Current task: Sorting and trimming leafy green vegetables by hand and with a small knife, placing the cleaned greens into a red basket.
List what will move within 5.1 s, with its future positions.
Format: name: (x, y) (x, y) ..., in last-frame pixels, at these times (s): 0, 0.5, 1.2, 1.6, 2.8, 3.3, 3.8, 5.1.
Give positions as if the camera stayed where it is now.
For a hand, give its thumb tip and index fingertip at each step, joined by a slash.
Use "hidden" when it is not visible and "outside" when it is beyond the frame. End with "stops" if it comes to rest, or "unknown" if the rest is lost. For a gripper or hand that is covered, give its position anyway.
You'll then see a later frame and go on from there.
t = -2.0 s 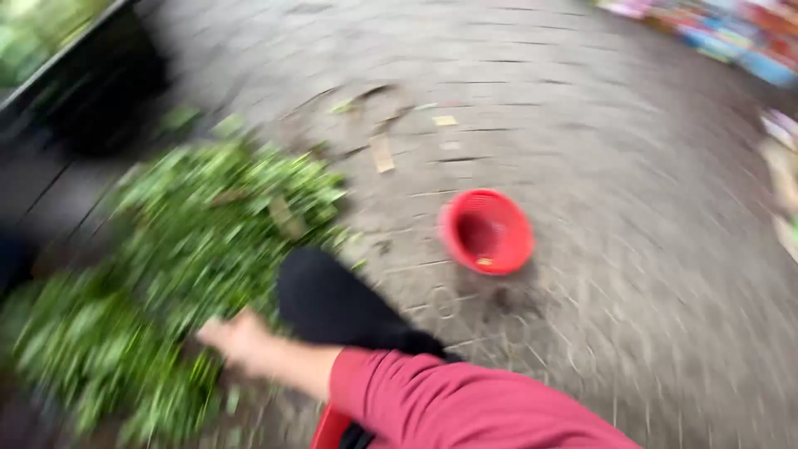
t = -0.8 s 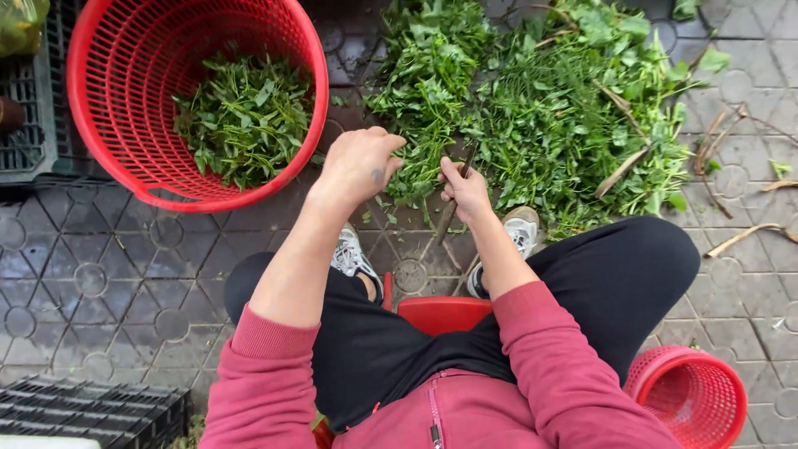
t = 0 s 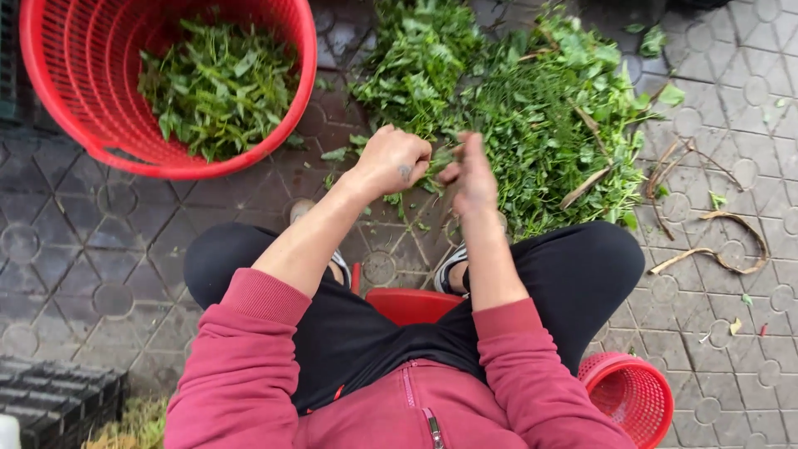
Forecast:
small knife: (428, 219) (417, 237) (443, 192) (443, 193) hidden hidden hidden (477, 183)
leafy green sprig: hidden (406, 175) (422, 149) (413, 141) hidden hidden hidden hidden
left hand: (423, 163)/(416, 168) (297, 117)/(266, 103) (414, 162)/(405, 161) (408, 145)/(401, 144) unknown
right hand: (476, 132)/(458, 136) (418, 184)/(421, 189) (437, 149)/(438, 154) (454, 145)/(438, 142) unknown

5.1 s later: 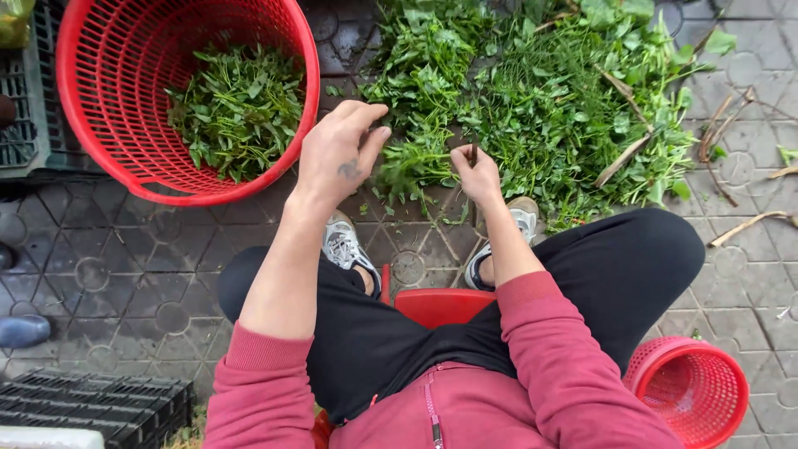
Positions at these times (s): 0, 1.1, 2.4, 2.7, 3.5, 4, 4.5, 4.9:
small knife: (474, 187) (461, 196) (467, 184) (438, 206) (449, 169) (470, 158) (497, 185) (449, 214)
leafy green sprig: (409, 170) (385, 152) hidden hidden hidden hidden hidden hidden
leafy green sprig: hidden hidden hidden hidden (418, 169) (407, 151) (440, 143) (432, 158)
left hand: (387, 127)/(385, 110) (350, 145)/(353, 161) (423, 154)/(423, 156) (422, 166)/(419, 175) (289, 129)/(258, 111) (382, 152)/(384, 137) (425, 146)/(425, 143) (426, 165)/(417, 169)
right hand: (449, 156)/(450, 158) (487, 131)/(476, 146) (478, 139)/(448, 141) (451, 139)/(439, 140) (441, 169)/(444, 168) (447, 149)/(447, 148) (483, 136)/(472, 138) (448, 136)/(436, 141)

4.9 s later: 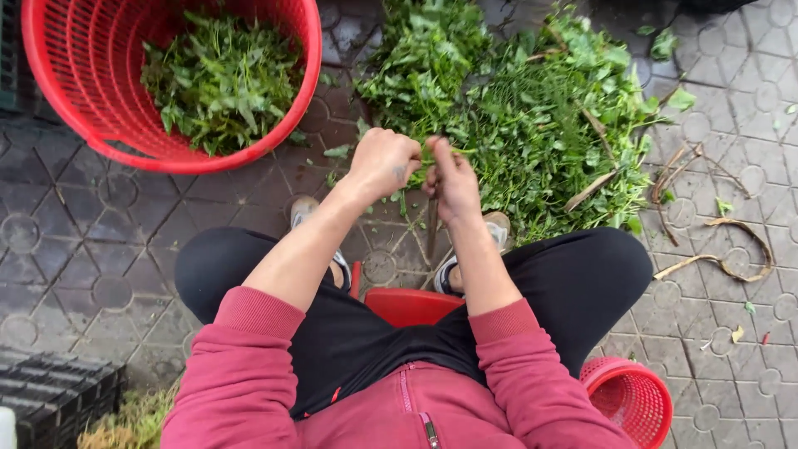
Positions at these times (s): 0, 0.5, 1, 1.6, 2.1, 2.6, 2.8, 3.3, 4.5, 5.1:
small knife: (434, 215) (425, 184) (453, 177) (454, 193) (454, 203) (449, 190) (447, 184) (459, 188) hidden (447, 205)
leafy green sprig: hidden (398, 171) (394, 147) (423, 134) (334, 95) hidden hidden hidden hidden hidden
leafy green sprig: hidden hidden hidden hidden hidden (401, 173) (397, 172) (414, 146) hidden hidden
left hand: (417, 163)/(408, 166) (285, 110)/(252, 96) (362, 132)/(353, 130) (407, 144)/(397, 157) (332, 121)/(304, 120) (326, 127)/(301, 83) (350, 140)/(344, 123) (400, 156)/(395, 162) (323, 124)/(302, 87) (364, 151)/(362, 146)
right hand: (445, 137)/(430, 140) (417, 187)/(424, 185) (450, 127)/(446, 136) (451, 139)/(446, 133) (500, 158)/(487, 171) (434, 175)/(438, 176) (431, 168)/(433, 168) (487, 145)/(438, 146) (429, 161)/(433, 170) (430, 163)/(431, 174)

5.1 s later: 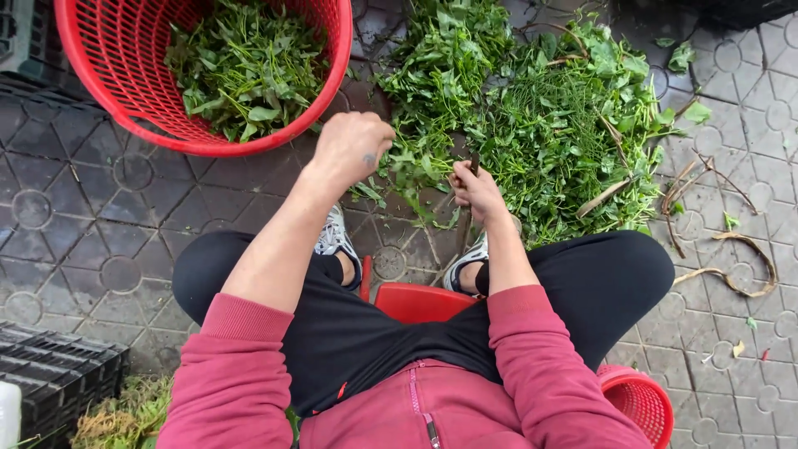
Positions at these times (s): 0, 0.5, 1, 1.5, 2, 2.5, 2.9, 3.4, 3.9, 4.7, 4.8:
small knife: (468, 206) (469, 206) (486, 207) (488, 225) (438, 217) (461, 231) (473, 238) (484, 200) (493, 200) (455, 209) (455, 205)
bunch of leafy green stems: (421, 168) (426, 176) (442, 162) (435, 160) (439, 154) (317, 60) hidden hidden hidden hidden hidden
leafy green sprig: hidden hidden hidden hidden hidden hidden (399, 208) (432, 165) (455, 149) (362, 77) (287, 40)
left hand: (391, 146)/(389, 141) (393, 145)/(396, 126) (434, 152)/(430, 155) (410, 162)/(411, 161) (430, 159)/(424, 158) (328, 77)/(301, 73) (344, 96)/(315, 46) (417, 165)/(417, 160) (445, 152)/(441, 155) (348, 98)/(334, 106) (303, 80)/(268, 50)
right hand: (453, 163)/(453, 173) (448, 175)/(448, 184) (483, 165)/(480, 172) (492, 147)/(467, 157) (454, 138)/(444, 147) (464, 148)/(465, 160) (432, 221)/(430, 216) (463, 163)/(461, 162) (486, 145)/(484, 154) (505, 158)/(499, 172) (478, 167)/(477, 166)

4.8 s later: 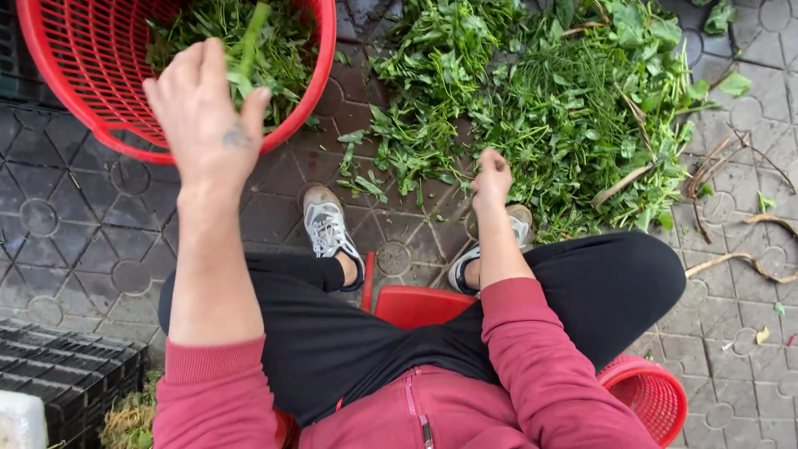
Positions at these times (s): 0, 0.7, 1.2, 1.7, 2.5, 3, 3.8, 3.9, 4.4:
small knife: (457, 201) (461, 169) (445, 217) (440, 195) (471, 196) (505, 227) (454, 256) (454, 229) (458, 204)
leafy green sprig: hidden (420, 171) (442, 151) hidden hidden hidden hidden hidden hidden
leafy green sprig: hidden hidden hidden hidden (429, 179) (423, 136) (254, 90) hidden hidden
left hand: (274, 92)/(232, 64) (419, 163)/(416, 151) (436, 156)/(436, 164) (285, 103)/(244, 67) (416, 170)/(434, 140) (409, 140)/(406, 143) (243, 87)/(180, 42) (233, 94)/(174, 48) (347, 137)/(332, 105)
right hand: (482, 157)/(481, 156) (431, 170)/(431, 160) (464, 130)/(448, 129) (439, 166)/(439, 161) (439, 175)/(435, 169) (515, 137)/(509, 139) (454, 158)/(456, 154) (450, 168)/(448, 167) (442, 179)/(446, 179)

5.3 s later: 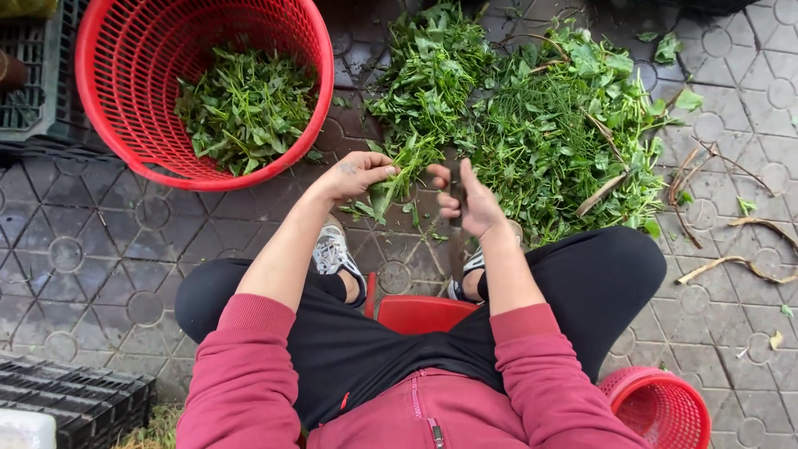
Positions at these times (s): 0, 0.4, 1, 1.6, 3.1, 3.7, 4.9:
small knife: (455, 218) (435, 209) (443, 222) (462, 223) (453, 206) (462, 227) (448, 198)
bunch of leafy green stems: (399, 175) (411, 163) (437, 158) (418, 162) hidden hidden hidden
leafy green sprig: hidden hidden hidden hidden (408, 164) (391, 188) (395, 140)
left hand: (394, 169)/(399, 170) (407, 171)/(405, 175) (421, 176)/(406, 185) (412, 175)/(400, 187) (309, 166)/(295, 117) (343, 170)/(337, 134) (381, 152)/(373, 153)
right hand: (469, 158)/(428, 170) (443, 161)/(429, 153) (439, 151)/(440, 146) (459, 153)/(450, 156) (436, 159)/(437, 161) (436, 185)/(439, 194) (457, 155)/(434, 156)

